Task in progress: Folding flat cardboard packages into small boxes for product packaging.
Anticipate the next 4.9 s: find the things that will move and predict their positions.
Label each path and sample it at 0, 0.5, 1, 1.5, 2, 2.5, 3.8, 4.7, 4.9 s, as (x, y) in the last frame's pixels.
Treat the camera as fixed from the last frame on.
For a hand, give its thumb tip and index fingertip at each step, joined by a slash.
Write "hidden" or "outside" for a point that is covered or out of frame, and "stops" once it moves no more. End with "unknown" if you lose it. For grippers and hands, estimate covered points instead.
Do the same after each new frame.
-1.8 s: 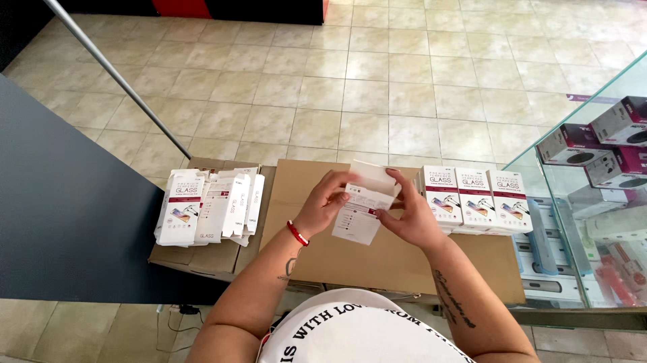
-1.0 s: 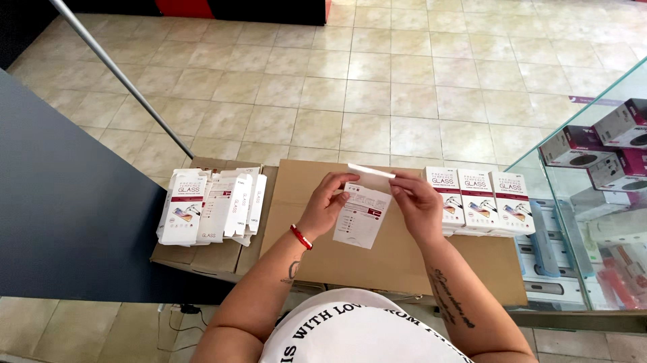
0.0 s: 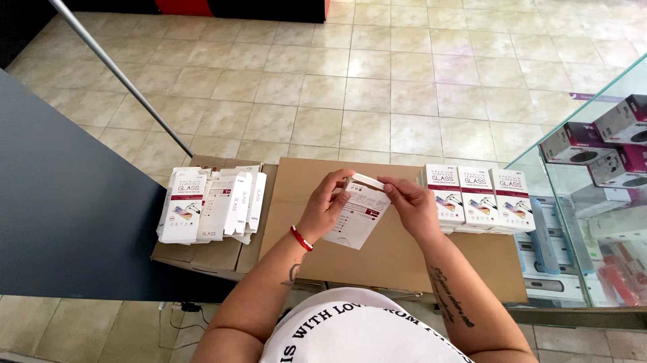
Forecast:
white and maroon screen protector box: (357, 212) (356, 213) (351, 214) (356, 206) (374, 195) (395, 199) (519, 190) (521, 196) (521, 196)
left hand: (348, 191)/(352, 174) (347, 190)/(358, 179) (343, 190)/(355, 178) (346, 187)/(353, 168) (356, 196)/(366, 180) (389, 211)/(372, 195) (449, 238)/(455, 228) (290, 234)/(282, 217) (241, 244)/(230, 230)
right hand: (385, 186)/(380, 180) (383, 192)/(372, 185) (372, 202)/(367, 192) (373, 204)/(372, 175) (382, 214)/(393, 185) (412, 231)/(409, 221) (503, 221)/(529, 207) (314, 224)/(311, 221) (274, 234)/(267, 227)

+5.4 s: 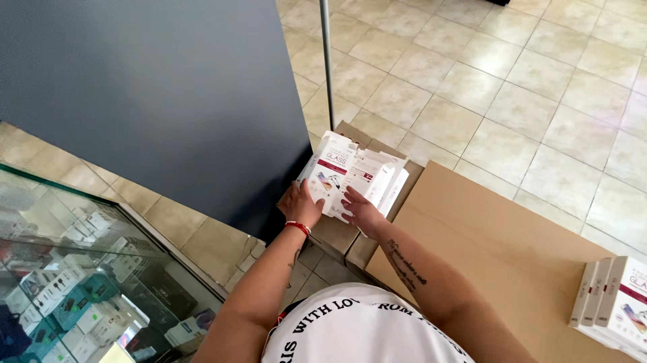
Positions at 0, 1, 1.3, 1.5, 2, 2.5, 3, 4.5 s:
white and maroon screen protector box: (329, 173) (456, 195) (534, 251) (578, 289) (624, 321) (629, 335) (612, 337) (577, 335)
left hand: (323, 201)/(306, 181) (449, 203)/(428, 169) (524, 246)/(505, 211) (571, 285)/(553, 241) (623, 328)/(625, 273) (603, 316)/(646, 306) (599, 313)/(626, 300) (595, 313)/(633, 302)
right hand: (345, 206)/(349, 188) (445, 242)/(444, 234) (541, 291)/(552, 270) (606, 318)/outside (602, 328)/outside (623, 339)/outside outside (643, 329)/(645, 322)

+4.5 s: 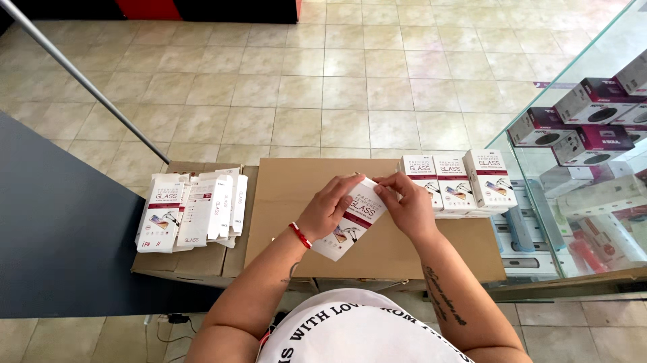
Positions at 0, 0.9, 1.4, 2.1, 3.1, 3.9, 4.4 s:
white and maroon screen protector box: (351, 218) (353, 217) (352, 216) (354, 210) (352, 194) (355, 183) (365, 177)
left hand: (350, 197)/(362, 177) (349, 198)/(363, 177) (349, 198)/(363, 179) (337, 185)/(343, 165) (340, 192)/(345, 170) (341, 188)/(321, 175) (343, 210)/(329, 169)
right hand: (379, 190)/(379, 185) (378, 189)/(376, 186) (382, 188)/(380, 187) (378, 188)/(380, 175) (366, 199)/(367, 180) (358, 209)/(351, 204) (377, 194)/(400, 162)

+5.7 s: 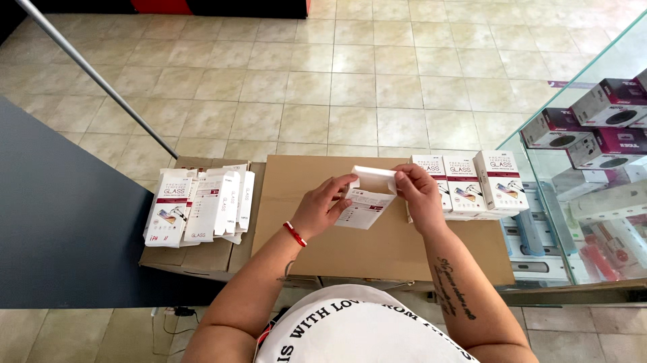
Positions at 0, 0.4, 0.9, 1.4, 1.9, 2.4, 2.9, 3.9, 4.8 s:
white and maroon screen protector box: (366, 201) (364, 206) (364, 207) (367, 204) (374, 201) (383, 201) (388, 185) (372, 206) (371, 201)
left hand: (349, 199)/(353, 178) (350, 200)/(353, 171) (351, 200)/(362, 175) (353, 196)/(357, 176) (361, 198)/(364, 171) (372, 201)/(372, 173) (372, 197)/(368, 165) (369, 193)/(370, 184) (370, 184)/(363, 184)
right hand: (398, 172)/(393, 171) (388, 186)/(384, 177) (386, 187)/(384, 180) (386, 190)/(378, 179) (393, 193)/(387, 181) (399, 195)/(401, 182) (371, 211)/(413, 163) (375, 228)/(374, 179) (371, 229)/(376, 174)

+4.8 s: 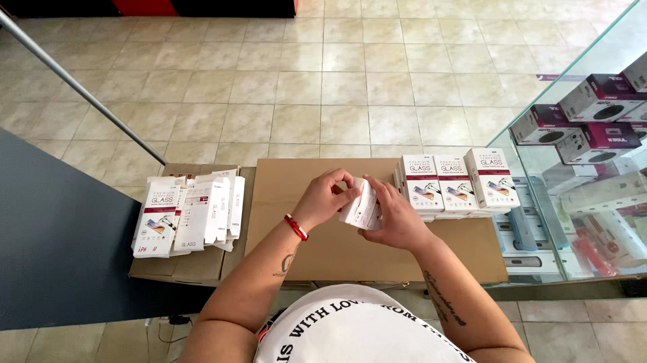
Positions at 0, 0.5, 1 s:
left hand: (360, 188)/(353, 188) (357, 205)/(355, 187) (360, 195)/(353, 193)

